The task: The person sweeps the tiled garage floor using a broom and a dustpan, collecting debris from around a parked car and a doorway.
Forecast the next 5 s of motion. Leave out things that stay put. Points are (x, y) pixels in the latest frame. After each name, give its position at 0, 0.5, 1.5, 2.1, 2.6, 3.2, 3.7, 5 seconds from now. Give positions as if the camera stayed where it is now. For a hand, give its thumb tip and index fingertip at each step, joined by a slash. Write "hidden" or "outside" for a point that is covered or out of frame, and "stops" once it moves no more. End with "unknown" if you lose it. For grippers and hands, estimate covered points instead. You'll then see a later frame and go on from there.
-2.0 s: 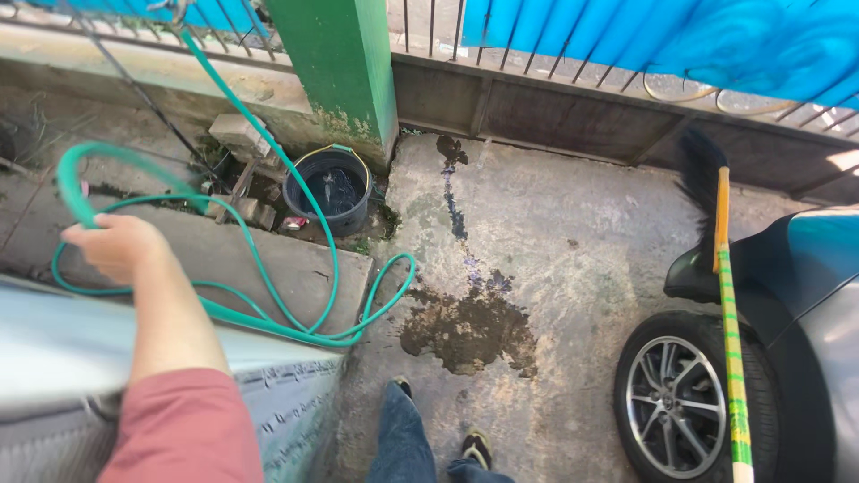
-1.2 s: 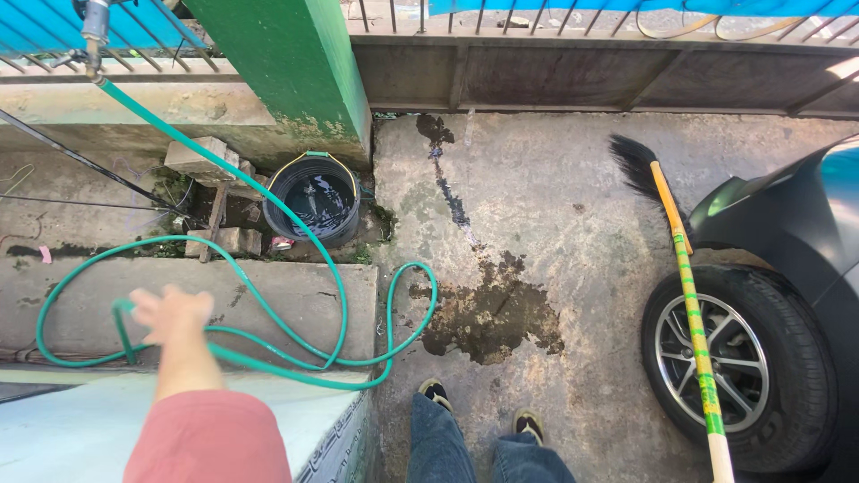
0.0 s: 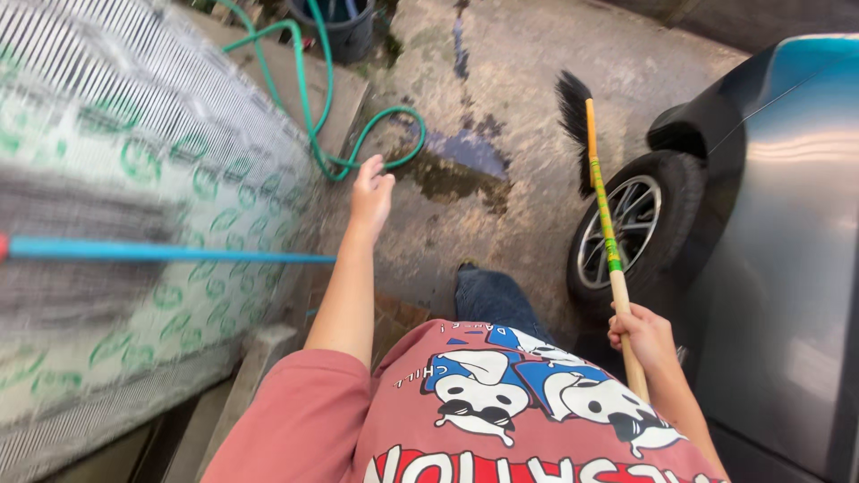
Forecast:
broom with yellow-green handle and black bristles: (609, 241) (512, 357) (434, 409) outside (305, 439) outside outside outside
blue long-handled dustpan: hidden (304, 482) (304, 482) outside outside outside outside outside
left hand: (390, 178)/(380, 159) (305, 462)/(304, 449) outside outside outside outside outside outside
right hand: (617, 322)/(611, 306) (538, 417)/(535, 412) (500, 469)/(504, 464) outside (344, 473)/(355, 466) outside outside outside

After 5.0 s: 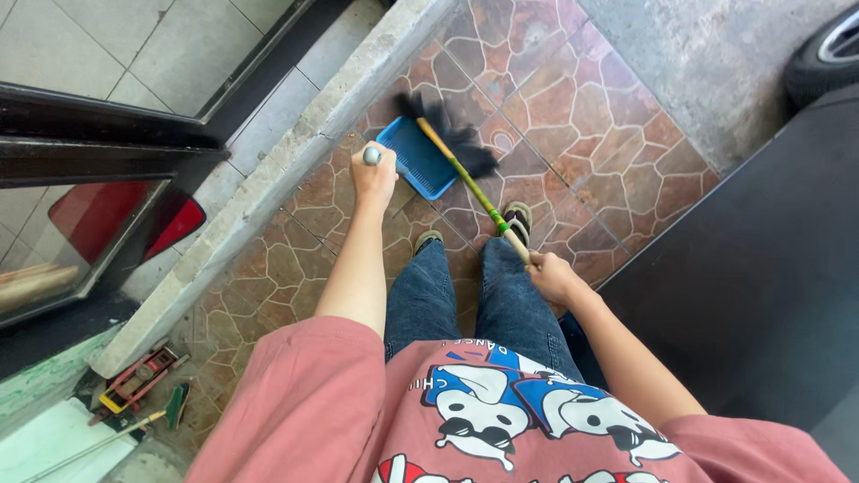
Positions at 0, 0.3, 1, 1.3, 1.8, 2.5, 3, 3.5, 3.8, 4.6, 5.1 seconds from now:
broom with yellow-green handle and black bristles: (481, 199) (509, 175) (445, 211) (455, 215) (452, 202) (470, 131) (428, 232) (335, 215) (357, 271) (345, 252) (280, 212)
blue long-handled dustpan: (412, 158) (410, 156) (370, 191) (364, 198) (357, 212) (335, 265) (340, 283) (329, 313) (322, 347) (316, 359) (339, 333)
left hand: (389, 152)/(391, 158) (382, 153)/(383, 160) (334, 198)/(336, 205) (319, 205)/(323, 210) (320, 219)/(322, 225) (295, 306)/(302, 308) (308, 320)/(315, 323) (312, 384)/(318, 382) (311, 398)/(316, 396) (306, 400)/(310, 399) (342, 376)/(346, 374)
right hand: (532, 268)/(530, 265) (558, 285)/(553, 273) (485, 271)/(484, 268) (510, 298)/(506, 284) (483, 246)/(487, 244) (510, 181)/(520, 187) (503, 246)/(503, 241) (406, 221)/(404, 211) (411, 266)/(412, 256) (388, 230)/(396, 223) (325, 173)/(328, 164)

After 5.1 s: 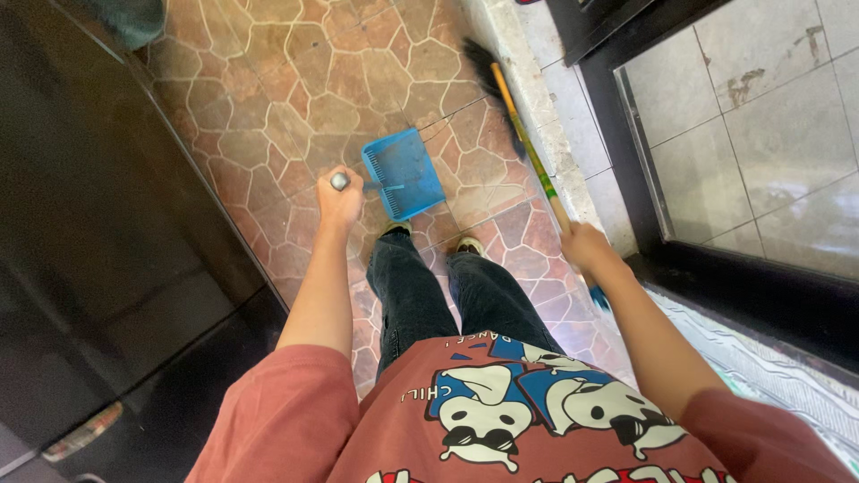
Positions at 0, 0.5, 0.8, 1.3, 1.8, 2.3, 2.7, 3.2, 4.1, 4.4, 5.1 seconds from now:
broom with yellow-green handle and black bristles: (540, 169) (473, 238) (520, 181) (455, 226) (485, 223) (437, 282) (477, 200) (478, 187) (456, 218) (464, 223) (361, 268)
blue long-handled dustpan: (396, 177) (395, 195) (386, 208) (362, 271) (360, 288) (355, 304) (363, 296) (398, 277) (401, 284) (397, 302) (419, 404)
left hand: (357, 178)/(359, 185) (363, 187)/(365, 192) (349, 209)/(351, 218) (359, 288)/(362, 292) (354, 310)/(357, 317) (354, 311)/(356, 316) (356, 314)/(358, 318) (397, 316)/(400, 318) (391, 312)/(396, 315) (401, 349)/(408, 348) (454, 475)/(457, 468)
right hand: (561, 237)/(563, 236) (531, 289)/(527, 284) (567, 249)/(567, 247) (505, 268)/(511, 267) (548, 280)/(552, 272) (502, 316)/(507, 313) (553, 250)/(553, 244) (529, 208)/(534, 212) (523, 218)/(525, 218) (557, 203)/(540, 201) (411, 257)/(414, 251)

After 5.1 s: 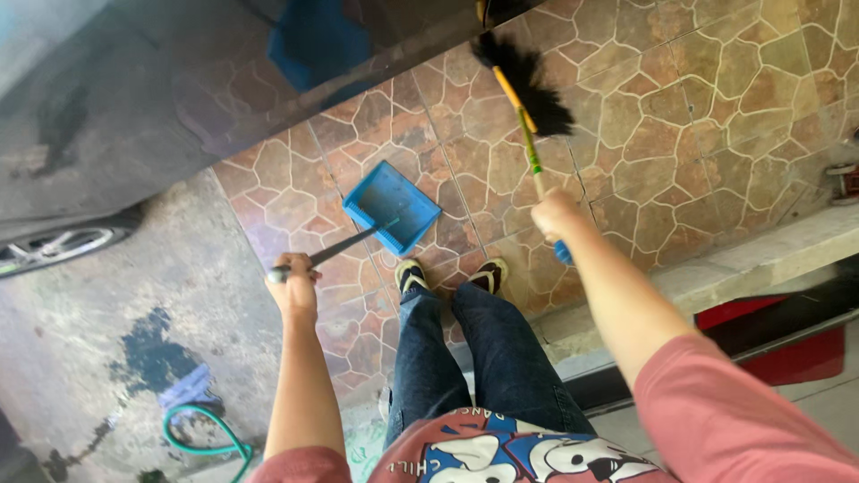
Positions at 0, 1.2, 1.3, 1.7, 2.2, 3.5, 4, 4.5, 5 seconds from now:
broom with yellow-green handle and black bristles: (532, 153) (405, 257) (410, 237) (423, 119) (324, 207) (319, 234) (267, 246) (273, 281) (393, 265)
blue long-handled dustpan: (385, 215) (374, 218) (371, 218) (330, 239) (310, 238) (315, 285) (343, 361) (352, 361) (351, 348)
left hand: (304, 255)/(312, 259) (286, 262)/(290, 266) (270, 285)/(275, 288) (198, 335)/(206, 333) (185, 300)/(192, 300) (185, 442)/(190, 439) outside outside (282, 406)/(287, 400)
right hand: (542, 211)/(544, 214) (469, 322)/(471, 304) (482, 314)/(486, 291) (443, 165)/(447, 169) (383, 246)/(389, 237) (391, 289)/(395, 265) (322, 271)/(328, 262) (324, 286)/(341, 282) (473, 314)/(467, 283)

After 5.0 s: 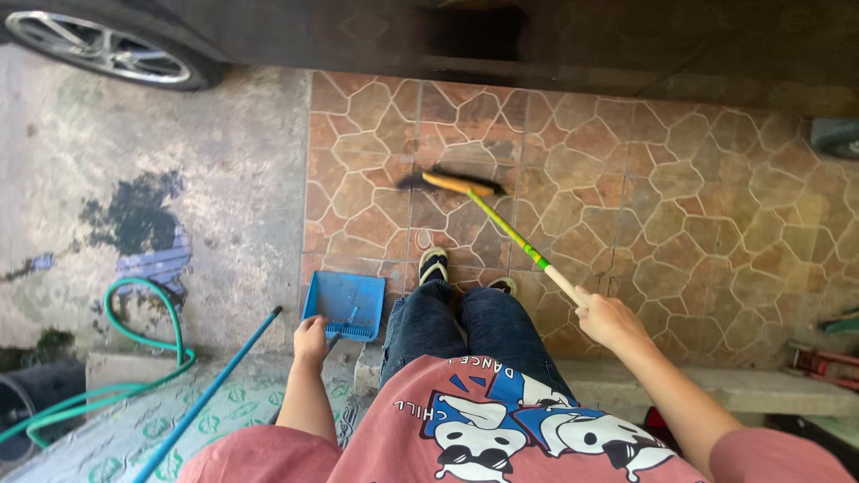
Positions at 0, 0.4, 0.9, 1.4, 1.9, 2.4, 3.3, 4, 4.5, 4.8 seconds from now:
broom with yellow-green handle and black bristles: (517, 237) (517, 194) (572, 234) (643, 238) outside outside outside outside outside outside
left hand: (326, 317)/(326, 315) (384, 251)/(384, 244) (434, 213)/(434, 212) (553, 226)/(547, 222) (710, 225)/(699, 224) outside outside outside outside outside
right hand: (578, 307)/(575, 281) (540, 257)/(541, 249) (597, 337)/(602, 324) (660, 308)/(653, 306) outside/(851, 386) outside outside outside outside outside

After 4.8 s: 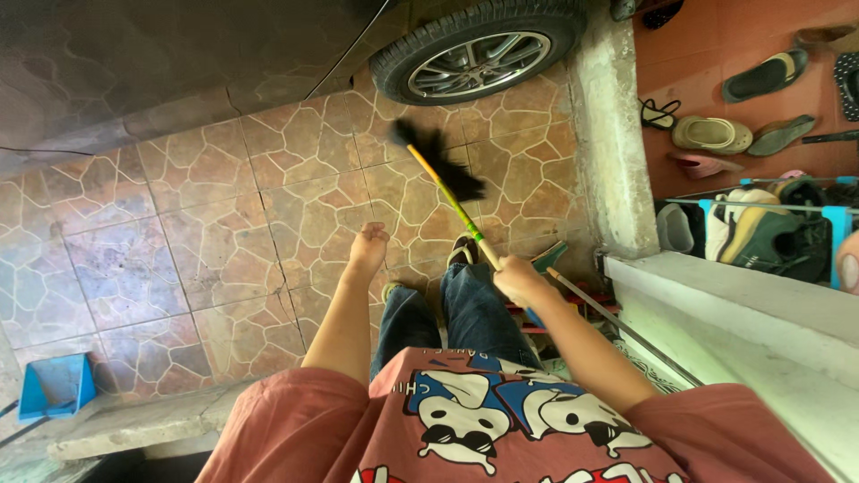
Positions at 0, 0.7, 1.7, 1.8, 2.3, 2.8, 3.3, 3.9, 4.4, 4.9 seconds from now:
broom with yellow-green handle and black bristles: (463, 216) (447, 211) (560, 235) (517, 240) (576, 241) (434, 273) (541, 236) (376, 285) (525, 197) (381, 224)
left hand: (381, 233)/(382, 226) (369, 279)/(367, 270) (371, 267)/(366, 257) (337, 256)/(345, 252) (346, 236)/(351, 230) (314, 272)/(325, 270) (307, 288)/(307, 280) (310, 309)/(310, 302) (324, 293)/(322, 286) (310, 322)/(310, 315)
right hand: (498, 274)/(501, 275) (455, 255)/(458, 256) (564, 270)/(566, 279) (533, 292)/(535, 296) (584, 310)/(584, 311) (466, 324)/(469, 327) (554, 298)/(556, 303) (431, 322)/(430, 323) (543, 246)/(545, 254) (403, 265)/(407, 270)

